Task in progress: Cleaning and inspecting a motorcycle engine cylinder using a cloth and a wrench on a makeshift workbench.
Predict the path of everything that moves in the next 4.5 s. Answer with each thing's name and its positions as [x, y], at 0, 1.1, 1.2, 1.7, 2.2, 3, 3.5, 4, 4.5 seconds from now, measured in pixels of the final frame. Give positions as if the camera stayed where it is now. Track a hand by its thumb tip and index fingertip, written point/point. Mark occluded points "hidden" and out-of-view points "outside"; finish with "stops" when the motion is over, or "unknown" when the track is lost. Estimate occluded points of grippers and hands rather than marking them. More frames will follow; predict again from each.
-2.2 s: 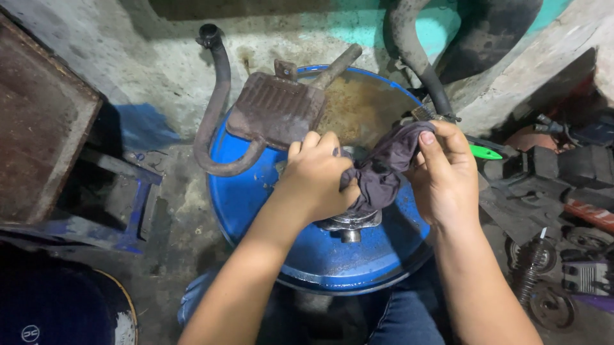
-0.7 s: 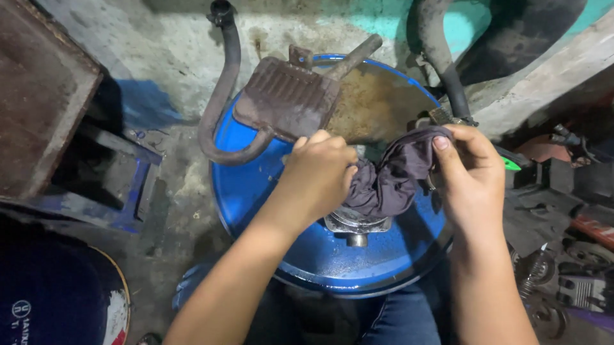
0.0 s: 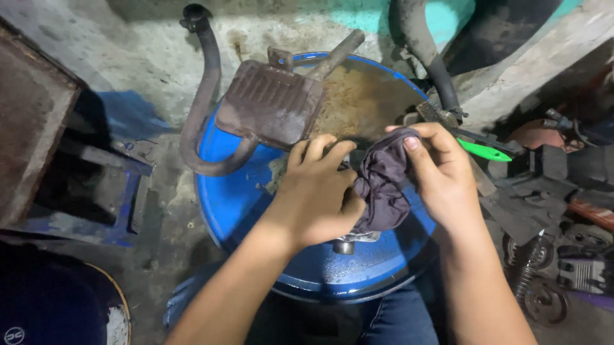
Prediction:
purple-grey cloth rag: [384, 182] [369, 178] [365, 181] [364, 177] [369, 176] [369, 174] [368, 174] [368, 169] [370, 169]
left hand: [353, 195]/[350, 182] [323, 160]/[336, 145] [327, 155]/[339, 147] [323, 178]/[324, 157] [350, 182]/[336, 188] [354, 185]/[344, 143] [351, 184]/[350, 142] [345, 193]/[339, 189] [334, 166]/[340, 152]
right hand: [405, 139]/[400, 134] [422, 147]/[409, 149] [421, 146]/[408, 146] [405, 129]/[395, 131] [402, 133]/[393, 136] [401, 132]/[392, 134] [395, 134]/[387, 139] [399, 134]/[391, 140] [396, 134]/[386, 138]

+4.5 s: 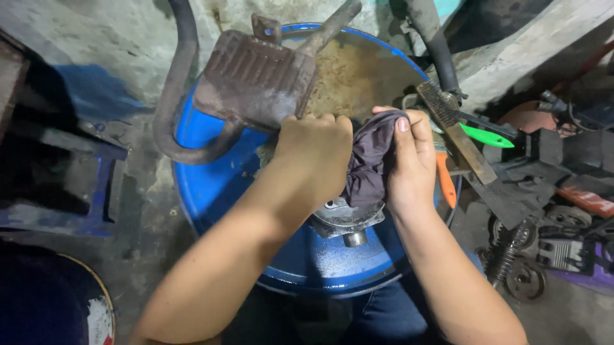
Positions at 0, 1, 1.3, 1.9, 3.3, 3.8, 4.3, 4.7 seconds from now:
purple-grey cloth rag: [369, 160] [381, 153] [388, 150] [377, 152] [354, 167] [353, 167] [347, 163] [347, 163]
left hand: [330, 157]/[336, 141] [340, 185]/[333, 166] [342, 190]/[355, 182] [346, 194]/[340, 185] [349, 158]/[347, 149] [346, 164]/[351, 142] [336, 164]/[341, 129] [338, 164]/[341, 132]
right hand: [400, 121]/[388, 126] [427, 113]/[424, 123] [427, 114]/[424, 123] [412, 117]/[406, 118] [430, 123]/[418, 115] [434, 157]/[441, 151] [419, 154]/[434, 147] [426, 155]/[441, 141]

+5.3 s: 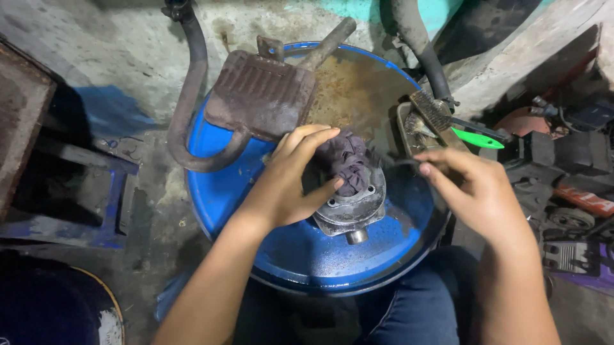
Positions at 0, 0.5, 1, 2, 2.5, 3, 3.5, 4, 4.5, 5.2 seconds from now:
dark grey toothbrush: [422, 163] [406, 200] [399, 202] [388, 210] [398, 199] [392, 205] [398, 203] [386, 209] [378, 217] [370, 218]
left hand: [340, 180]/[337, 133] [338, 175]/[336, 133] [337, 174]/[335, 132] [336, 175]/[335, 135] [327, 166]/[331, 133] stops
right hand: [424, 171]/[417, 162] [415, 210]/[414, 200] [403, 216]/[407, 210] [391, 218]/[393, 209] [405, 209]/[405, 198] [397, 213]/[403, 209] [405, 212]/[407, 205] [390, 216]/[393, 209] [383, 223]/[377, 213] [374, 223]/[367, 209]

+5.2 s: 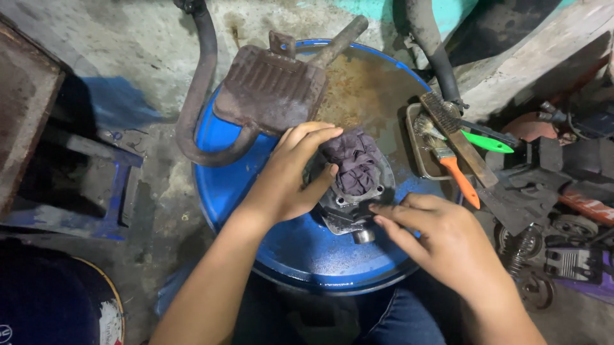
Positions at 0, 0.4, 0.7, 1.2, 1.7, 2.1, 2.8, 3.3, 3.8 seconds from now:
dark grey toothbrush: [378, 218] [382, 215] [378, 216] [382, 213] [386, 208] [385, 211] [398, 200] [385, 210] [379, 215]
left hand: [338, 167]/[340, 132] [336, 166]/[340, 133] [337, 166]/[341, 133] [336, 166]/[340, 133] [337, 167]/[340, 134] [336, 167]/[340, 135] [334, 169]/[346, 141] [331, 168]/[348, 154] [332, 169]/[347, 154]
right hand: [383, 222]/[376, 208] [388, 223]/[381, 209] [383, 223]/[376, 207] [386, 225]/[379, 207] [390, 220]/[384, 203] [390, 223]/[387, 209] [401, 212]/[400, 204] [393, 220]/[386, 204] [386, 226]/[378, 211]

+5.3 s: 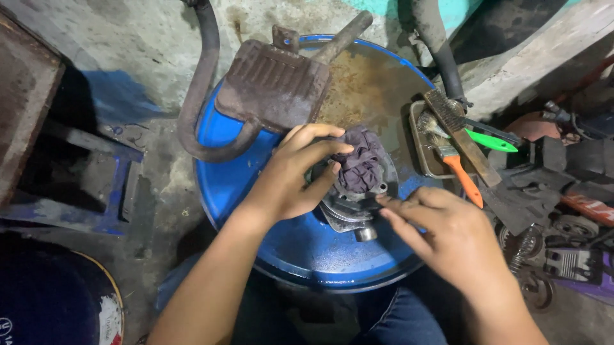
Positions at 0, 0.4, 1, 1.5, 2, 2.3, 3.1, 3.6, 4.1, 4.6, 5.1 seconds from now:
dark grey toothbrush: [383, 207] [384, 207] [415, 180] [472, 181] [453, 218] [419, 218] [418, 214] [403, 219] [418, 214] [407, 218] [404, 220]
left hand: [334, 166]/[350, 151] [335, 166]/[350, 151] [335, 168]/[350, 153] [343, 171]/[354, 156] [356, 180]/[351, 160] [352, 180]/[351, 161] [350, 181]/[349, 163] [349, 183]/[348, 165] [344, 177]/[350, 163] [343, 173]/[355, 154] [349, 179]/[361, 167]
right hand: [388, 218]/[383, 200] [388, 217]/[384, 200] [444, 199]/[434, 183] [516, 200]/[481, 185] [484, 202]/[472, 207] [449, 201]/[442, 206] [462, 199]/[451, 203] [439, 203]/[426, 209] [464, 196]/[446, 199] [451, 198]/[435, 202] [439, 200]/[428, 201]

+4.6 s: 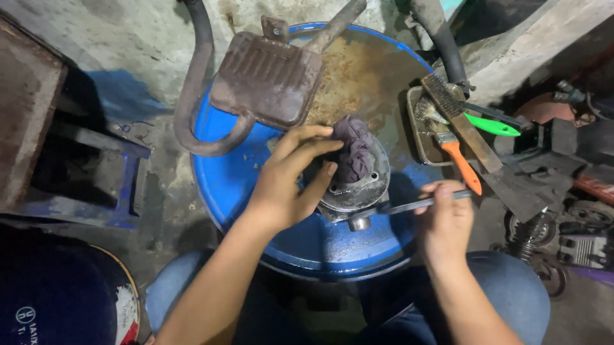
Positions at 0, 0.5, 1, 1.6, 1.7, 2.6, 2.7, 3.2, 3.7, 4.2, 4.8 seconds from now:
dark grey toothbrush: [403, 207] [400, 209] [412, 208] [393, 214] [413, 207] [406, 212] [386, 217] [385, 216] [417, 213] [412, 212] [398, 212]
left hand: [331, 164]/[341, 144] [336, 169]/[347, 157] [333, 177]/[345, 164] [326, 178]/[338, 163] [327, 179]/[340, 164] [326, 175]/[340, 163] [327, 176]/[340, 163] [325, 177]/[338, 163] [321, 176]/[329, 151] [321, 177]/[332, 159] [327, 179]/[341, 168]
right hand: [447, 186]/[431, 190] [435, 189]/[424, 189] [455, 193]/[441, 188] [428, 194]/[418, 189] [443, 190]/[433, 184] [443, 197]/[432, 194] [420, 202]/[411, 195] [417, 205]/[411, 190] [448, 198]/[438, 186] [444, 196]/[434, 187] [427, 197]/[417, 185]

